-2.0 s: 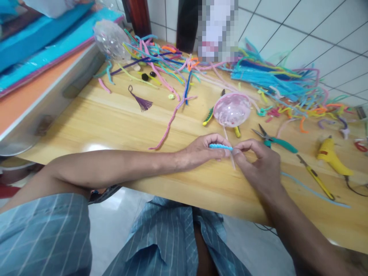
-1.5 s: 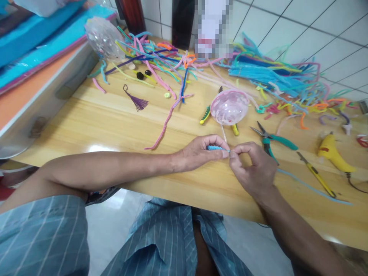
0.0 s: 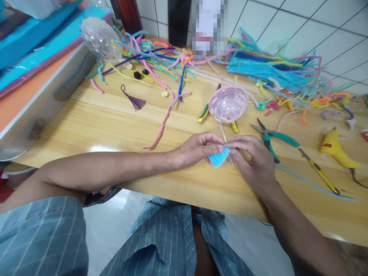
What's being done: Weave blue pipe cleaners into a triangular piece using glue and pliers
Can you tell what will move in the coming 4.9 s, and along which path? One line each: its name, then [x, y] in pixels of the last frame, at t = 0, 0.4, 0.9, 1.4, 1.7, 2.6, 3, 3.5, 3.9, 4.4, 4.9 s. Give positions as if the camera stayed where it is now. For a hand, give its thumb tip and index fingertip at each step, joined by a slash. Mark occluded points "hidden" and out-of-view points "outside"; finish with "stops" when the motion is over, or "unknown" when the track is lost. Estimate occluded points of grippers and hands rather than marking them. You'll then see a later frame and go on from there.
blue woven pipe cleaner triangle: [219, 157] [218, 147] [215, 144] [215, 143] [215, 142] [214, 139] stops
green-handled pliers: [270, 135] [270, 135] [270, 135] [271, 136] [334, 140] [255, 152] [250, 154] [250, 155] [250, 156] [250, 156] [267, 152]
left hand: [230, 149]/[224, 146] [233, 155]/[227, 150] [230, 153]/[224, 149] [229, 151]/[223, 147] [223, 152]/[223, 145] [220, 143]/[219, 143] [221, 145]/[220, 145] [222, 146]/[219, 145] stops
right hand: [231, 148]/[226, 146] [233, 150]/[231, 150] [255, 147]/[270, 130] [267, 146]/[277, 137] [338, 142]/[309, 132] [258, 163]/[252, 150] [254, 164]/[249, 152] [253, 163]/[249, 152] [253, 163]/[251, 154] [253, 162]/[253, 155] [266, 160]/[263, 149]

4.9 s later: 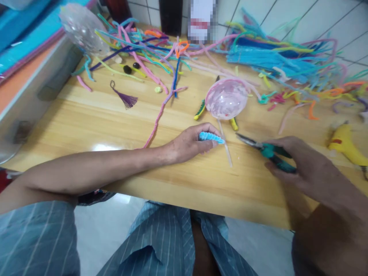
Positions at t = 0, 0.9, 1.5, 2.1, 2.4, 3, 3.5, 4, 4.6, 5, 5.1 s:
blue woven pipe cleaner triangle: [211, 137] [212, 139] [217, 147] [213, 145] [222, 152] [222, 155] [221, 155] [226, 147] [220, 149] stops
green-handled pliers: [269, 151] [298, 132] [293, 133] stops
left hand: [220, 145]/[218, 141] [217, 149]/[217, 140] [227, 160]/[219, 154] [225, 154]/[216, 155] [227, 149]/[225, 155] [232, 150]/[223, 158] [231, 155]/[223, 155] [226, 154]/[219, 148] [216, 148]/[214, 150] [210, 150]/[210, 153] [210, 150]/[209, 153]
right hand: [267, 160]/[265, 148] [284, 133]/[308, 140] [229, 154]/[227, 152] [224, 150]/[224, 154] [232, 152]/[226, 152] [231, 147]/[227, 145] [227, 149]/[226, 143] [234, 145]/[232, 143] [221, 154]/[221, 145] [221, 153]/[222, 155] [221, 154]/[223, 156]

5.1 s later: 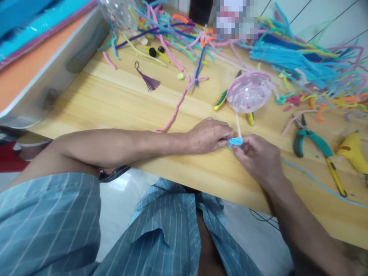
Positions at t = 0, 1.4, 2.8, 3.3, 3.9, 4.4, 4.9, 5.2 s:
left hand: [226, 141]/[224, 143] [227, 142]/[227, 143] [234, 144]/[230, 144] [234, 143]/[230, 143] [234, 141]/[231, 143] [246, 139]/[231, 139] [253, 130]/[239, 132] [256, 137]/[234, 139]
right hand: [236, 146]/[237, 148] [239, 146]/[239, 146] [239, 145]/[240, 147] [241, 144]/[240, 143] [239, 144]/[238, 144] [246, 141]/[244, 140] [243, 144]/[244, 152] [241, 146]/[242, 153]

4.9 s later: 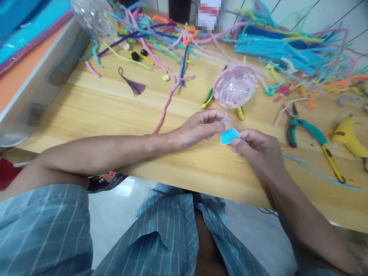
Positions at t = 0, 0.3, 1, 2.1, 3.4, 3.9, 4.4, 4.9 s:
left hand: [237, 125]/[226, 128] [240, 132]/[221, 136] [240, 135]/[218, 137] [239, 134]/[226, 133] [237, 129]/[226, 130] [219, 135]/[214, 138] [218, 137]/[217, 138] [222, 137]/[220, 138]
right hand: [232, 140]/[234, 148] [231, 142]/[232, 149] [232, 138]/[235, 143] [225, 141]/[230, 143] [227, 141]/[229, 140] [230, 134]/[231, 131] [227, 137]/[227, 137] [225, 137]/[225, 138]

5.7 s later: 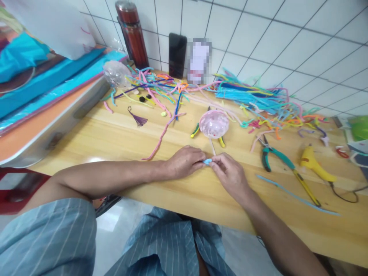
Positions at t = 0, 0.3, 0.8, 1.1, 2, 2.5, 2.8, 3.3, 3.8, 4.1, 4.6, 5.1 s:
blue woven pipe cleaner triangle: [208, 162] [207, 164] [208, 162] [207, 161] [211, 162] [209, 163] [213, 167] [215, 170] [213, 164] [210, 156] [208, 151] [209, 150]
long light blue pipe cleaner: hidden hidden hidden hidden hidden hidden hidden hidden [207, 83] [225, 86] [225, 113] [240, 117]
orange and pink pipe cleaner twist: [181, 87] [181, 87] [181, 87] [181, 87] [181, 87] [181, 87] [181, 87] [184, 84] [209, 80] [218, 84] [180, 114] [180, 114]
left hand: [206, 165]/[201, 165] [204, 164]/[199, 165] [206, 164]/[203, 163] [206, 164]/[201, 164] [208, 167]/[203, 165] [207, 169]/[206, 166] [211, 171]/[208, 170] [213, 173]/[208, 172] [210, 168]/[205, 169] [212, 158]/[205, 160] [213, 153]/[205, 155] [214, 151]/[205, 154]
right hand: [211, 162]/[210, 164] [212, 164]/[209, 167] [213, 163]/[210, 165] [210, 163]/[210, 166] [233, 146]/[232, 147] [198, 94]/[196, 99] [193, 91]/[194, 94] [192, 89]/[197, 87] [220, 82]/[222, 85] [249, 90]/[252, 90] [219, 141]/[224, 144] [213, 142]/[218, 143]

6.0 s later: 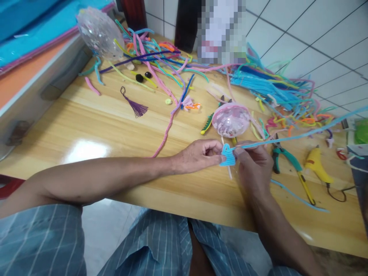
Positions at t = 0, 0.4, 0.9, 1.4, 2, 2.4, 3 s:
long light blue pipe cleaner: [302, 135] [301, 135] [299, 160] [303, 161] [299, 166] [294, 173] [293, 173]
left hand: [237, 164]/[223, 158] [225, 155]/[222, 155] [224, 163]/[227, 159] [229, 161]/[223, 156] [235, 168]/[223, 157] [233, 162]/[224, 156] [234, 161]/[224, 155]
right hand: [234, 148]/[238, 146] [240, 148]/[244, 147] [245, 155]/[249, 155] [244, 155]/[249, 155] [234, 155]/[237, 153] [232, 155]/[236, 155] [232, 154]/[234, 157]

